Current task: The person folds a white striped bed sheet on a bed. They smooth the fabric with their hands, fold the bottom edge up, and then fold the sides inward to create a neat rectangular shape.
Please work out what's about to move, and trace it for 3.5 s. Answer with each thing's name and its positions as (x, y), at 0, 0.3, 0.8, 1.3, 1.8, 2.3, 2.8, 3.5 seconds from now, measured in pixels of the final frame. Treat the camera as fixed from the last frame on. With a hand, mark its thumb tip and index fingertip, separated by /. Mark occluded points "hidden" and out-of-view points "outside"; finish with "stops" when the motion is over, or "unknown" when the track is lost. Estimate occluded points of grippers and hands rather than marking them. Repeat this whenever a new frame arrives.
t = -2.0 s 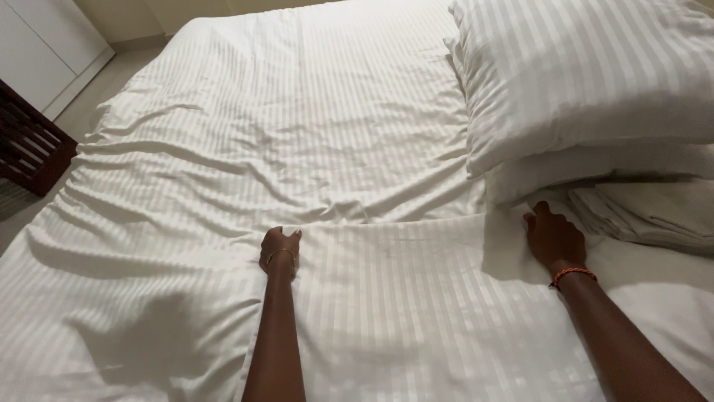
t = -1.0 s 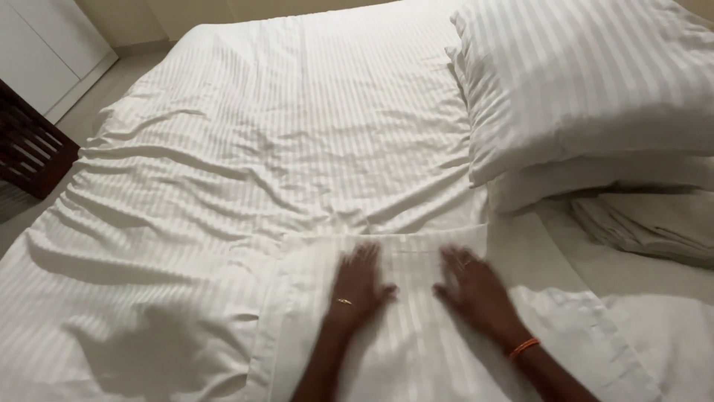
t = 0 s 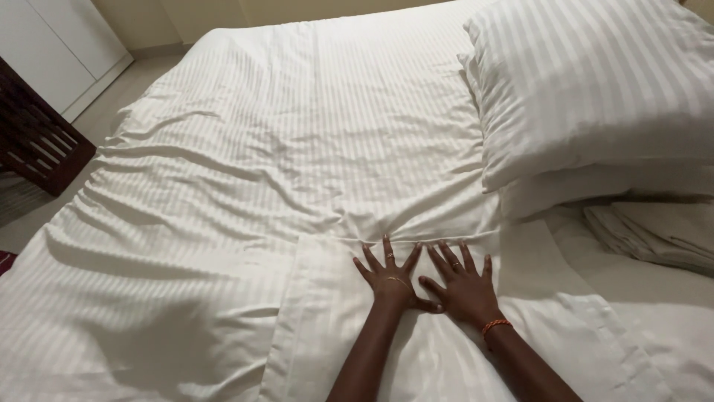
left hand: (437, 315)/(416, 243) (430, 284)/(405, 242) (429, 290)/(402, 252) (445, 339)/(430, 304) (457, 375)/(442, 332) (457, 385)/(449, 355) (452, 338)/(434, 305) (437, 283)/(426, 252)
right hand: (421, 283)/(432, 247) (441, 272)/(455, 240) (450, 282)/(464, 251) (452, 333)/(444, 299) (464, 370)/(459, 334) (466, 397)/(465, 357) (452, 335)/(445, 303) (442, 287)/(442, 258)

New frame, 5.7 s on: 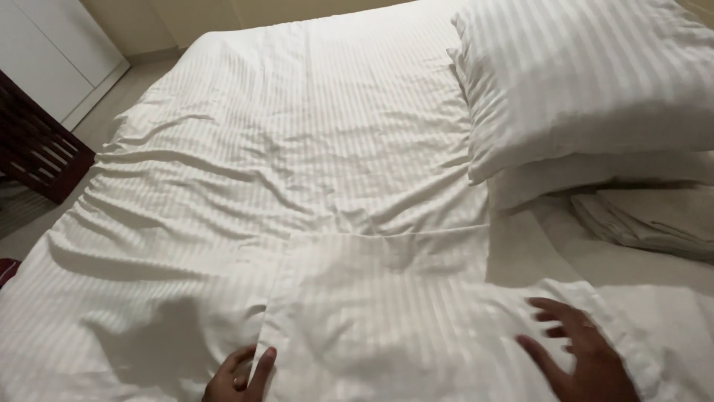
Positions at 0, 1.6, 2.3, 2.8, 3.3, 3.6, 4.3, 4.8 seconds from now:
white striped folded sheet: (440, 329) (487, 312) (523, 311) (523, 314) (513, 311) (464, 302) (453, 303) (453, 304)
right hand: (517, 342)/(542, 300) (512, 256)/(517, 259) (534, 242)/(542, 240) (537, 239)/(549, 242) (532, 231)/(536, 233) (492, 215)/(498, 217) (480, 231)/(488, 231) (478, 232)/(487, 230)

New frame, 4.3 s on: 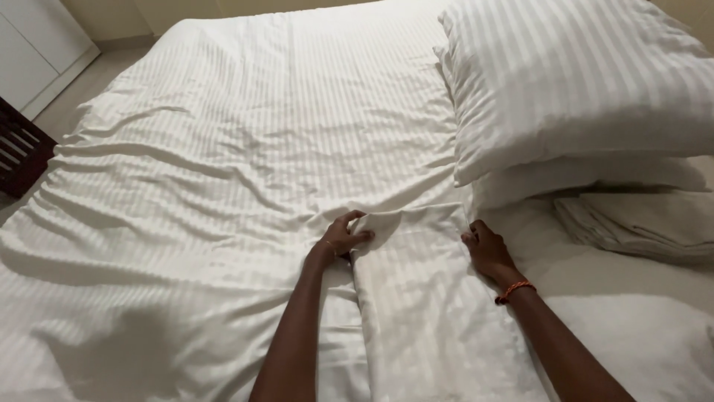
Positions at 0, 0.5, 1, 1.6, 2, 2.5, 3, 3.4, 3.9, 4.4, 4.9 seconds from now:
left hand: (374, 237)/(367, 217) (364, 227)/(342, 219) (416, 328)/(387, 295) (407, 329)/(385, 303) (376, 265)/(354, 247) (374, 241)/(354, 208) (433, 316)/(406, 277) (430, 355)/(406, 323) (434, 354)/(402, 319) (428, 288)/(407, 261) (411, 240)/(387, 213)
right hand: (463, 235)/(470, 234) (461, 235)/(469, 233) (464, 244)/(473, 237) (406, 320)/(401, 294) (429, 264)/(448, 226) (455, 237)/(459, 208) (420, 278)/(423, 245) (426, 342)/(423, 310) (459, 334)/(480, 294) (435, 301)/(433, 270) (423, 234)/(429, 211)

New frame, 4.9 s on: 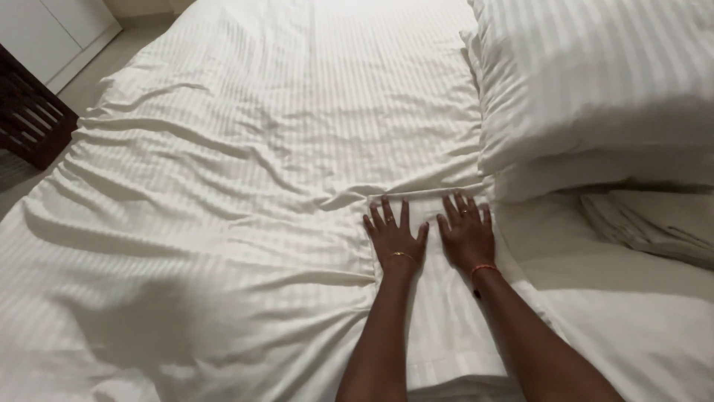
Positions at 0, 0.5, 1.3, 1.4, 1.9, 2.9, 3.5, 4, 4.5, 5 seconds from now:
left hand: (427, 222)/(404, 195) (424, 253)/(403, 224) (443, 339)/(425, 302) (441, 338)/(422, 303) (415, 334)/(377, 293) outside/(412, 393) (468, 376)/(444, 332) (466, 341)/(447, 304) (454, 308)/(407, 281) (442, 282)/(428, 251)
right hand: (440, 217)/(447, 194) (435, 248)/(439, 220) (441, 329)/(430, 304) (442, 332)/(432, 306) (492, 317)/(533, 280) (515, 361)/(519, 317) (478, 375)/(494, 323) (464, 351)/(455, 316) (474, 314)/(509, 285) (458, 277)/(460, 250)

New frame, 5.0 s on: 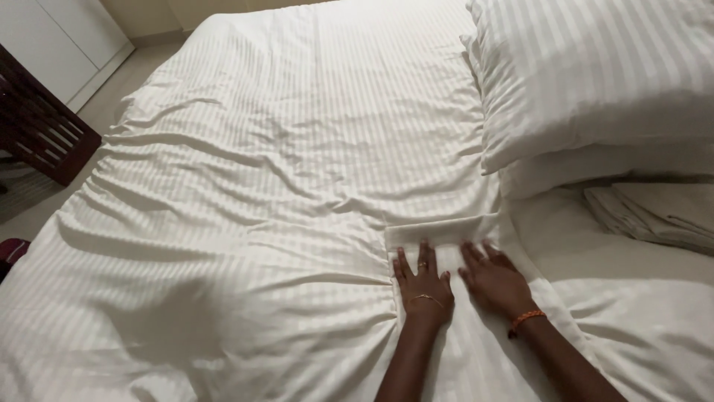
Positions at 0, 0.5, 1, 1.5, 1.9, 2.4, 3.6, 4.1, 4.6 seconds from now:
left hand: (448, 275)/(433, 245) (445, 265)/(437, 234) (442, 258)/(426, 232) (424, 247)/(397, 225) (435, 268)/(415, 239) (443, 273)/(439, 240) (449, 335)/(424, 300) (440, 384)/(403, 343) unknown
right hand: (463, 269)/(465, 243) (450, 264)/(443, 235) (448, 257)/(456, 228) (446, 249)/(486, 217) (452, 262)/(475, 231) (445, 275)/(440, 242) (433, 303)/(430, 275) (399, 303)/(394, 278) (400, 259)/(394, 234)

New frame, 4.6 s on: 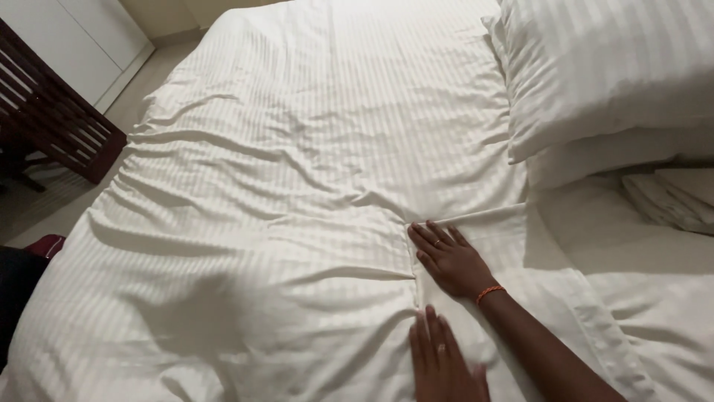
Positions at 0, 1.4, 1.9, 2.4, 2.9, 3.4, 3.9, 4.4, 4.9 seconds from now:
right hand: (420, 254)/(413, 228) (486, 302)/(509, 273) (503, 303)/(517, 269) (512, 334)/(513, 294) (524, 357)/(526, 312) (526, 339)/(523, 296) (553, 361)/(563, 307) (584, 361)/(609, 311) (497, 372)/(502, 311)

